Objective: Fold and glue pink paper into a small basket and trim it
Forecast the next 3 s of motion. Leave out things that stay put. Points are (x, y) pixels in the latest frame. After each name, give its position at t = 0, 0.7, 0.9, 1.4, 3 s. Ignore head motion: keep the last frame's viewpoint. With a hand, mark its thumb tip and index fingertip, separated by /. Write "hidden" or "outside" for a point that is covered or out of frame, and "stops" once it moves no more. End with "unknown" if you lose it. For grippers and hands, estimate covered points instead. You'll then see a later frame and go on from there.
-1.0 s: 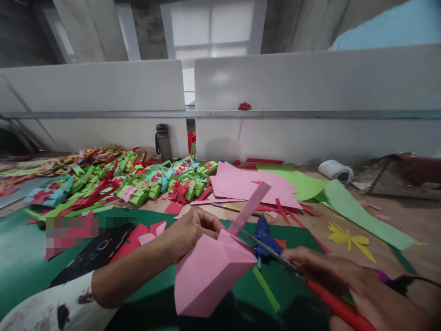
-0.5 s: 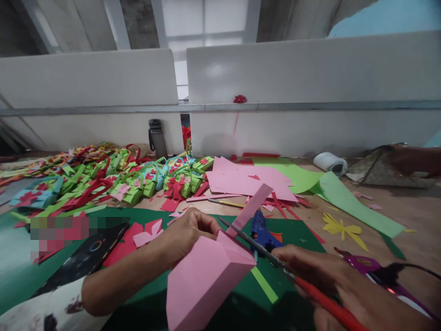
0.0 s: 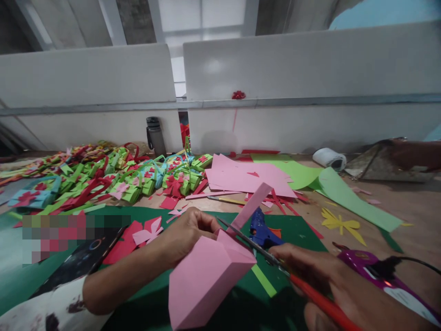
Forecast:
right hand: (293, 311)/(270, 255) (282, 303)/(264, 266) (282, 296)/(264, 266) (291, 296)/(268, 259) (275, 291)/(264, 266)

